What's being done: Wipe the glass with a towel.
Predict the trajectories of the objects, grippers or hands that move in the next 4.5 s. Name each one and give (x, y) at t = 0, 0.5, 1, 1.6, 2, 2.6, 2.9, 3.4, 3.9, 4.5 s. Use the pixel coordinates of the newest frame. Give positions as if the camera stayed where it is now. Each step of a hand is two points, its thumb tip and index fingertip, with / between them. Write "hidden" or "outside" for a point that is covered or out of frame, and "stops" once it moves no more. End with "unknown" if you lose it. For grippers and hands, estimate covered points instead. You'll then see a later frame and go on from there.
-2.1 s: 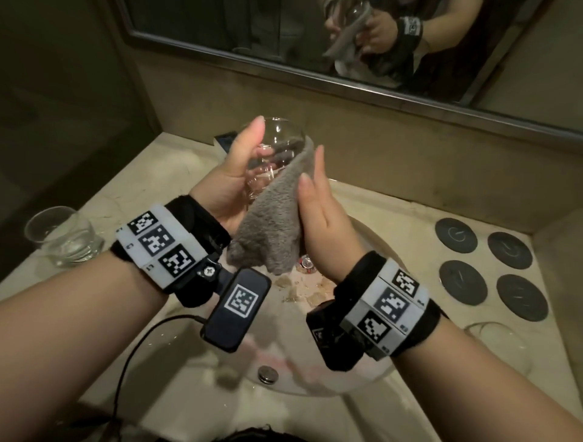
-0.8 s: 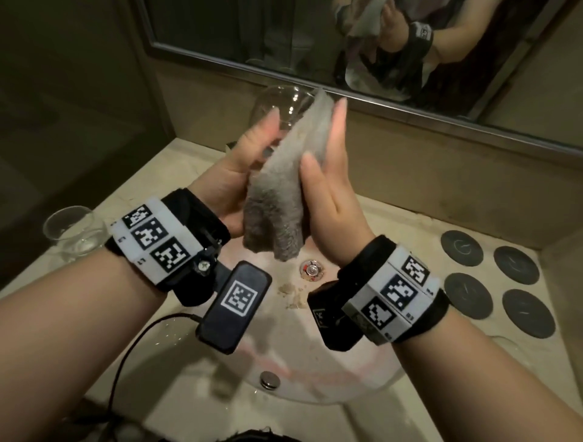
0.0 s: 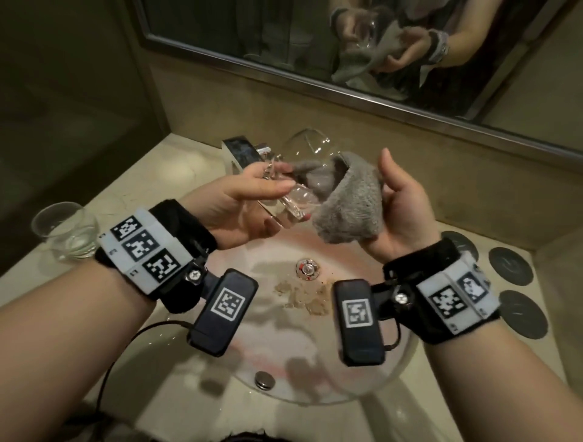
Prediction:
clear drinking glass: (301, 175) (271, 200) (260, 229) (252, 226) (261, 228) (253, 216) (251, 216) (257, 221) (265, 201) (282, 200)
gray and purple towel: (346, 199) (308, 223) (268, 236) (260, 246) (260, 249) (254, 241) (250, 237) (255, 242) (264, 228) (264, 239)
left hand: (297, 195)/(306, 168) (257, 178)/(274, 189) (239, 206)/(250, 233) (228, 203)/(244, 231) (238, 187)/(264, 222) (231, 182)/(258, 219) (230, 186)/(263, 215) (230, 187)/(263, 220) (224, 160)/(270, 194) (245, 165)/(253, 186)
right hand: (372, 152)/(333, 160) (311, 204)/(293, 190) (287, 243)/(247, 227) (267, 277)/(252, 225) (248, 280)/(234, 222) (241, 260)/(226, 220) (231, 263)/(220, 217) (229, 259)/(229, 234) (238, 229)/(243, 225) (249, 219)/(250, 218)

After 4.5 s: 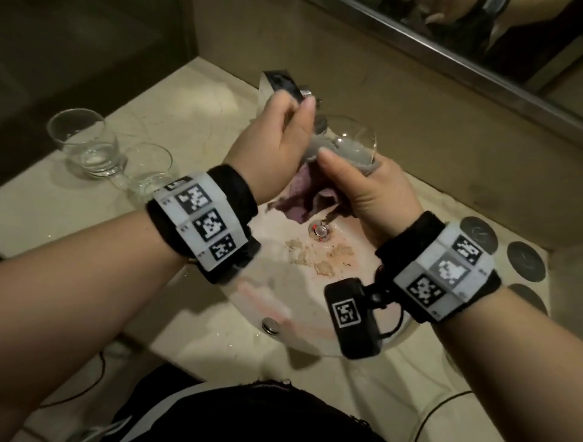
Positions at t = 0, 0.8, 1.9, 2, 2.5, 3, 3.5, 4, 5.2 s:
clear drinking glass: (339, 144) (344, 140) (367, 135) (371, 136) (356, 130) (370, 112) (355, 127) (359, 125) (367, 93)
gray and purple towel: (317, 182) (340, 170) (345, 169) (346, 166) (364, 161) (361, 150) (362, 161) (368, 157) (379, 120)
left hand: (308, 93)/(308, 123) (309, 99)/(321, 145) (349, 87)/(342, 99) (348, 87)/(347, 98) (326, 82)/(357, 136) (339, 47)/(344, 90) (332, 76)/(358, 137) (334, 76)/(339, 108) (353, 84)/(367, 107)
right hand: (307, 156)/(303, 158) (308, 165)/(312, 157) (351, 127)/(341, 143) (354, 121)/(338, 134) (337, 161)/(338, 136) (347, 118)/(347, 129) (329, 166)/(330, 147) (351, 160)/(343, 140) (349, 115)/(352, 96)

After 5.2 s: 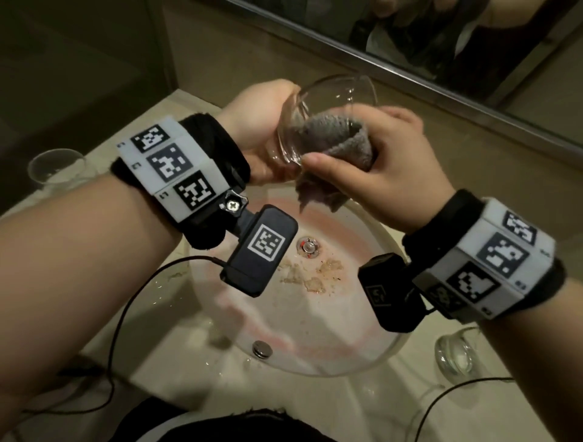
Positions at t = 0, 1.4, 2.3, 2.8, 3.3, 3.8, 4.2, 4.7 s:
clear drinking glass: (328, 121) (330, 142) (317, 136) (310, 183) (296, 193) (309, 159) (321, 128) hidden
gray and purple towel: (332, 150) (331, 168) (333, 172) (374, 151) (306, 138) (315, 120) (370, 140) (334, 115)
left hand: (315, 113)/(329, 135) (304, 94)/(329, 166) (333, 127)/(309, 125) (314, 182)/(319, 160) (312, 148)/(325, 161) (297, 153)/(313, 167) (305, 78)/(343, 130) (297, 96)/(336, 113)
right hand: (303, 148)/(308, 130) (307, 167)/(304, 155) (326, 114)/(315, 154) (424, 72)/(381, 131) (351, 136)/(327, 121) (311, 149)/(350, 75) (351, 157)/(342, 134) (297, 146)/(342, 87)

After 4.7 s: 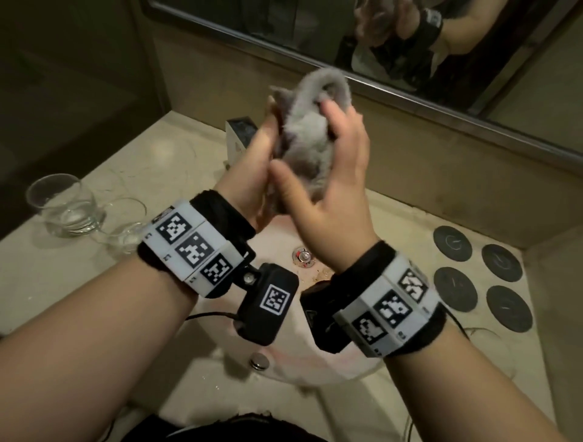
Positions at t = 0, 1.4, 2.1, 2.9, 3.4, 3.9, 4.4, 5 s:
clear drinking glass: hidden (318, 139) (285, 137) (322, 147) (308, 131) (305, 127) (351, 223) (484, 290)
gray and purple towel: (308, 132) (368, 127) (337, 116) (372, 116) (366, 150) (348, 195) (367, 216) (492, 296)
left hand: (276, 115)/(315, 128) (311, 57)/(346, 116) (320, 85)/(292, 118) (308, 82)/(319, 120) (335, 161)/(315, 106) (334, 164)/(304, 103) (380, 279)/(381, 204) (517, 373)/(491, 266)
right hand: (273, 162)/(315, 106) (358, 144)/(339, 130) (341, 132)/(357, 101) (379, 118)/(361, 122) (368, 138)/(339, 142) (354, 165)/(306, 170) (391, 155)/(372, 183) (509, 364)/(512, 277)

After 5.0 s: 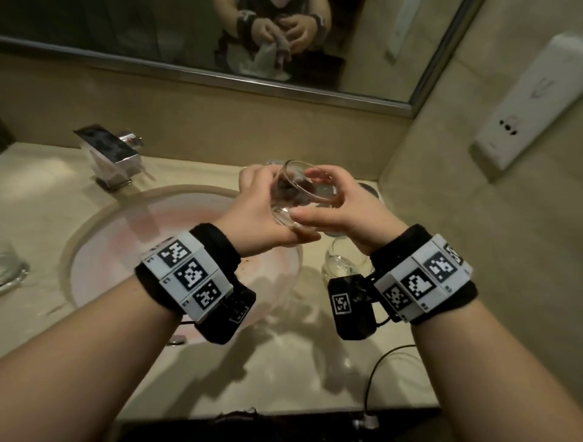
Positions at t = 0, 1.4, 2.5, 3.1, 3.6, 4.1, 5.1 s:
clear drinking glass: (303, 194) (383, 258) (400, 258) stops
gray and purple towel: (293, 190) (340, 199) (142, 204) (52, 227) (83, 232) (167, 219) (271, 227)
clear drinking glass: outside outside outside outside outside (58, 231) (181, 198)
left hand: (320, 233)/(292, 172) (358, 205)/(349, 187) (120, 209)/(104, 196) outside outside (57, 233)/(58, 236) (156, 192)/(159, 192)
right hand: (283, 214)/(298, 172) (372, 261)/(403, 243) (126, 235)/(149, 193) (66, 203)/(54, 213) (105, 227)/(87, 229) (173, 208)/(168, 201) (273, 200)/(274, 211)

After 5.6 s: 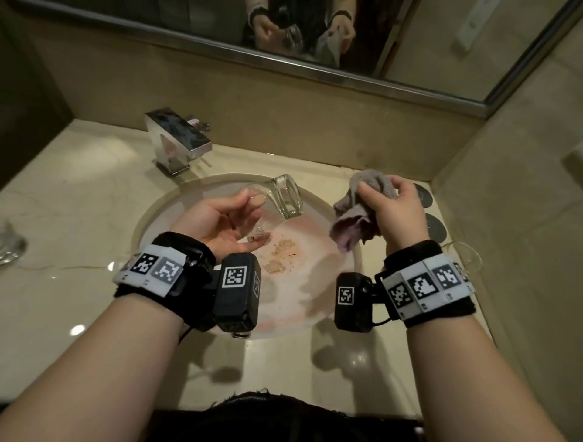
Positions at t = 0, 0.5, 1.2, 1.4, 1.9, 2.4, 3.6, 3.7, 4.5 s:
gray and purple towel: (360, 208) (303, 198) (329, 185) (328, 191) (330, 170) (335, 175) (309, 147) (326, 145) (337, 122)
clear drinking glass: (271, 202) (268, 206) (299, 170) (308, 153) (307, 156) (322, 131) (282, 103) (273, 116) (297, 128)
left hand: (253, 193)/(259, 192) (267, 183)/(278, 182) (311, 181)/(309, 184) (321, 183)/(317, 176) (298, 122)/(321, 141) (333, 149)/(329, 155) (244, 73)/(287, 111) (229, 77)/(280, 112) (275, 69)/(315, 120)
right hand: (356, 180)/(375, 173) (313, 183)/(308, 153) (336, 153)/(338, 141) (346, 140)/(321, 153) (326, 160)/(339, 129) (352, 116)/(329, 137) (324, 115)/(323, 97) (348, 104)/(344, 89) (337, 75)/(308, 92)

